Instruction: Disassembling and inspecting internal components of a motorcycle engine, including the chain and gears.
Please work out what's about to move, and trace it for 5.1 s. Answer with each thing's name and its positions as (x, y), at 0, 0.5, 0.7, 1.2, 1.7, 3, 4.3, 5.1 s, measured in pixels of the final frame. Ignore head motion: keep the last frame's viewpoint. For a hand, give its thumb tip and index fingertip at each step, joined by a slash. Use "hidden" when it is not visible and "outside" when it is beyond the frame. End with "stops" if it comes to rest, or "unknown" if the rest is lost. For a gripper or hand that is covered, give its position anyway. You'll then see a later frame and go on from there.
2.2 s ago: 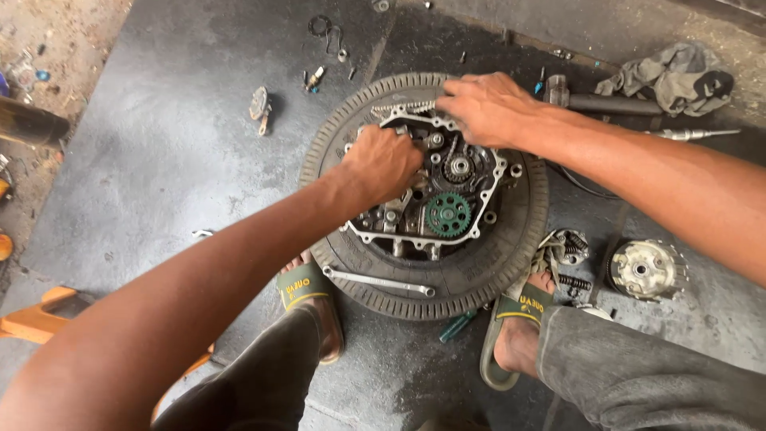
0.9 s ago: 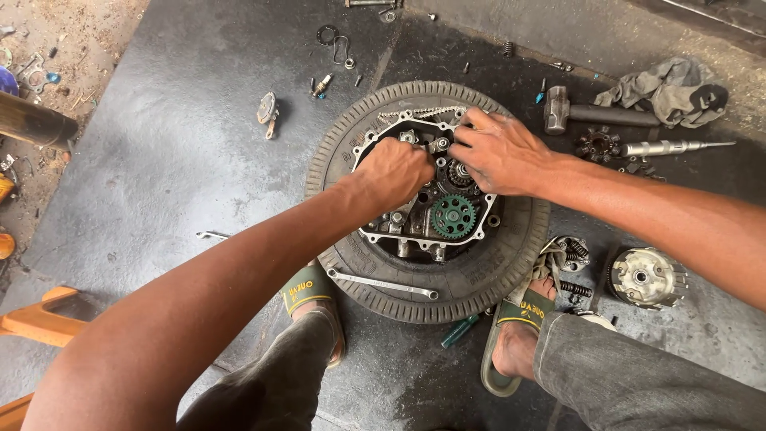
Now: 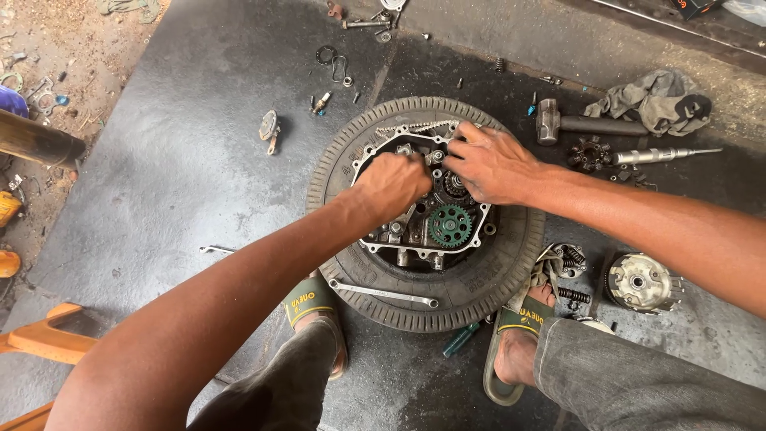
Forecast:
left hand: (410, 185)/(402, 181) (412, 187)/(404, 182) (405, 183)/(422, 175) (404, 179)/(408, 172) (382, 145)/(384, 136) (372, 171)/(377, 145) (375, 175)/(378, 152) (382, 180)/(380, 158)
right hand: (467, 176)/(456, 166) (467, 177)/(456, 167) (466, 178)/(455, 167) (465, 177)/(456, 168) (405, 205)/(444, 185) (417, 197)/(439, 180) (427, 195)/(430, 185) (429, 196)/(423, 188)

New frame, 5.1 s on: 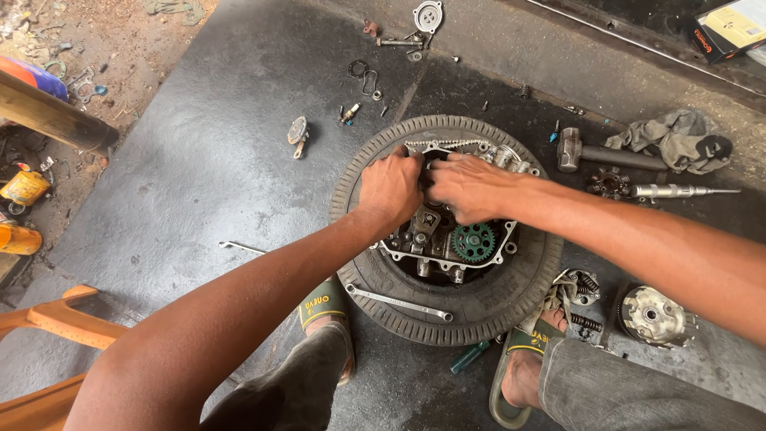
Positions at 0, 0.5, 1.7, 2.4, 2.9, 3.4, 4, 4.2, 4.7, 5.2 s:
left hand: (412, 189)/(411, 169) (406, 187)/(410, 169) (406, 187)/(410, 171) (405, 187)/(411, 169) (407, 187)/(412, 169) (407, 188)/(411, 173) (408, 188)/(411, 175) (407, 191)/(410, 176) (407, 200)/(434, 183) (405, 199)/(430, 187)
right hand: (456, 209)/(450, 201) (453, 205)/(451, 195) (455, 199)/(445, 197) (451, 198)/(458, 191) (455, 199)/(459, 195) (461, 197)/(455, 196) (457, 205)/(445, 197) (449, 206)/(457, 195) (474, 197)/(490, 187) (477, 213)/(490, 190)

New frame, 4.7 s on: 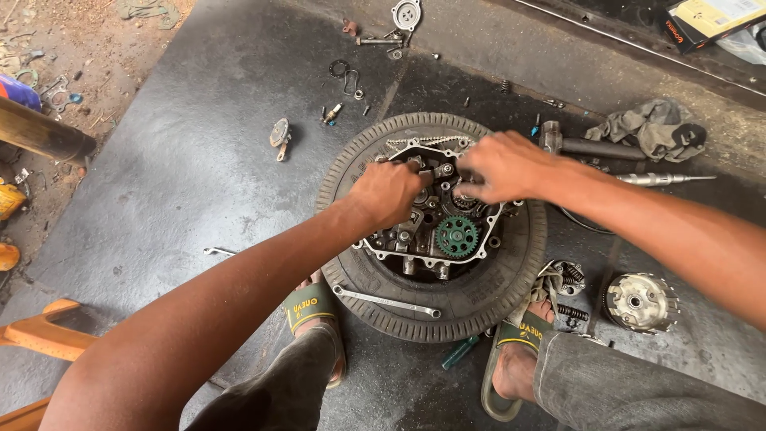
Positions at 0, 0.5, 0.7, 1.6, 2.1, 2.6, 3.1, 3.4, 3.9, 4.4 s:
metal timing chain: (425, 140) (425, 140) (425, 140) (425, 140) (447, 144) (504, 116) (529, 104) (527, 97) (524, 95) (529, 135)
open engine crankcase with green gear: (433, 208) (432, 208) (432, 209) (435, 215) (447, 220) stops
left hand: (398, 196)/(424, 178) (396, 195)/(420, 183) (397, 197)/(422, 180) (399, 202)/(424, 189) (435, 157)/(431, 149) (494, 147)/(479, 141) (472, 118)/(469, 119) (473, 122)/(472, 125) (490, 115)/(483, 118) (514, 117)/(512, 113)
right hand: (464, 192)/(480, 181) (468, 208)/(480, 184) (461, 206)/(483, 182) (473, 145)/(490, 136) (453, 146)/(449, 140) (503, 132)/(498, 119) (543, 86)/(536, 91) (527, 74)/(523, 79) (518, 66)/(520, 70) (523, 105)/(529, 118)

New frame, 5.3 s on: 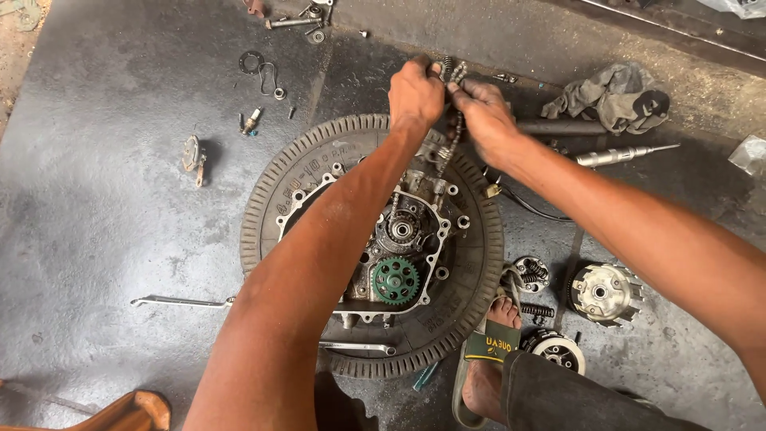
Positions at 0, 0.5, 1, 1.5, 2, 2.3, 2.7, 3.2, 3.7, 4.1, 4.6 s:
metal timing chain: (456, 108) (424, 76) (436, 61) (450, 119) (455, 100) (452, 83) (450, 64) (448, 85) (423, 88) (444, 76) (442, 72)
left hand: (433, 68)/(432, 62) (421, 23)/(417, 29) (427, 35)/(423, 44) (432, 45)/(427, 55) (452, 52)/(444, 49) (456, 93)/(447, 76) (442, 82)/(436, 66) (439, 54)/(434, 50) (404, 60)/(398, 62) (420, 79)/(411, 79) (438, 87)/(429, 89)
right hand: (450, 87)/(440, 94) (421, 102)/(416, 121) (422, 115)/(414, 116) (447, 37)/(446, 54) (449, 7)/(458, 14) (446, 11)/(452, 17) (440, 92)/(449, 104) (422, 110)/(417, 120) (435, 110)/(439, 113) (454, 52)/(452, 76) (453, 29)/(457, 48)

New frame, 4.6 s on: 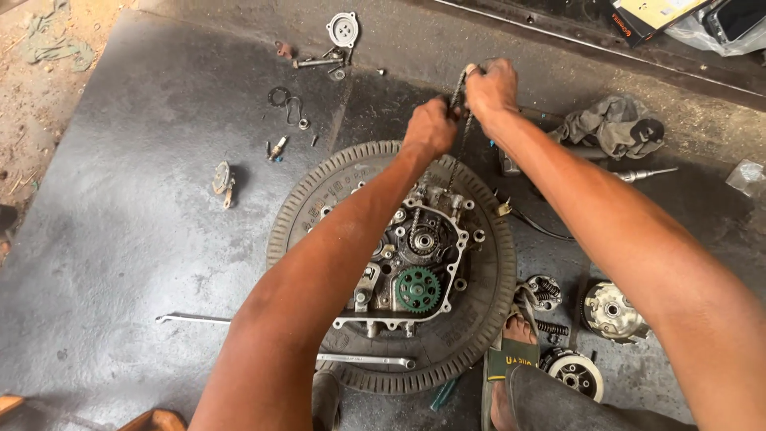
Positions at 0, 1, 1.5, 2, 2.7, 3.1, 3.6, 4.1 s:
metal timing chain: (461, 96) (449, 91) (430, 122) (415, 119) (442, 117) (432, 121) (424, 119) (446, 109)
left hand: (458, 108)/(449, 111) (449, 120)/(438, 84) (430, 114)/(420, 116) (403, 117)/(405, 109) (426, 100)/(427, 89) (409, 99)/(409, 89) (405, 103)/(406, 89) (414, 98)/(412, 86)
right hand: (471, 60)/(474, 77) (435, 150)/(430, 153) (438, 148)/(447, 143) (438, 147)/(450, 149) (421, 173)/(420, 163) (428, 167)/(429, 168) (442, 149)/(440, 146) (457, 95)/(455, 122)

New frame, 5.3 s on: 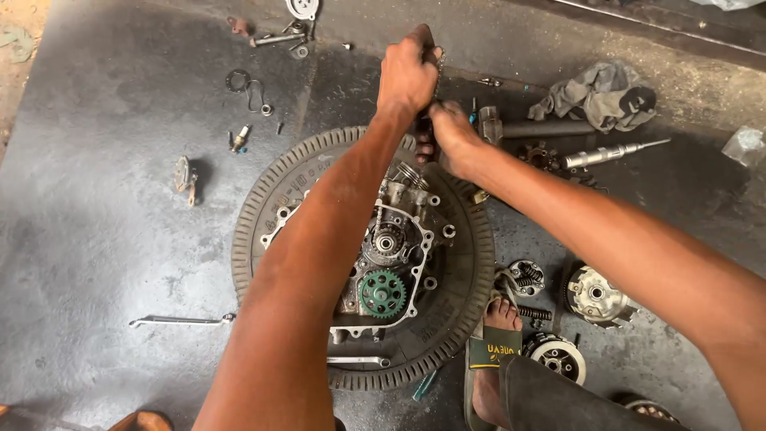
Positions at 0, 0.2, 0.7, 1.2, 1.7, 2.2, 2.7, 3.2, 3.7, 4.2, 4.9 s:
metal timing chain: (437, 86) (442, 88) (463, 128) (462, 126) (427, 110) (422, 112) (422, 114) (419, 111) (427, 118) (441, 117) (407, 146)
open engine crankcase with green gear: (361, 260) (361, 260) (361, 260) (361, 260) (361, 260) (361, 260) (361, 260) (361, 260) (366, 263) (364, 247) (364, 243)
grooved metal piston: (410, 176) (410, 176) (410, 176) (410, 176) (410, 176) (412, 184) (405, 182) (394, 179) (406, 174) hidden hidden
left hand: (435, 48)/(431, 41) (443, 51)/(437, 48) (427, 100)/(424, 122) (416, 77)/(418, 92) (404, 45)/(401, 60) (405, 42)/(402, 60) (411, 44)/(405, 58) (407, 42)/(408, 60) (409, 47)/(406, 62) (454, 41)/(446, 52) (394, 115)/(364, 123)
right hand: (427, 106)/(424, 117) (433, 104)/(429, 107) (460, 77)/(456, 66) (432, 86)/(430, 100) (411, 123)/(416, 128) (398, 170)/(400, 166) (408, 189)/(393, 176) (396, 160)/(398, 166) (425, 182)/(421, 190) (424, 173)/(409, 178) (426, 170)/(417, 175)

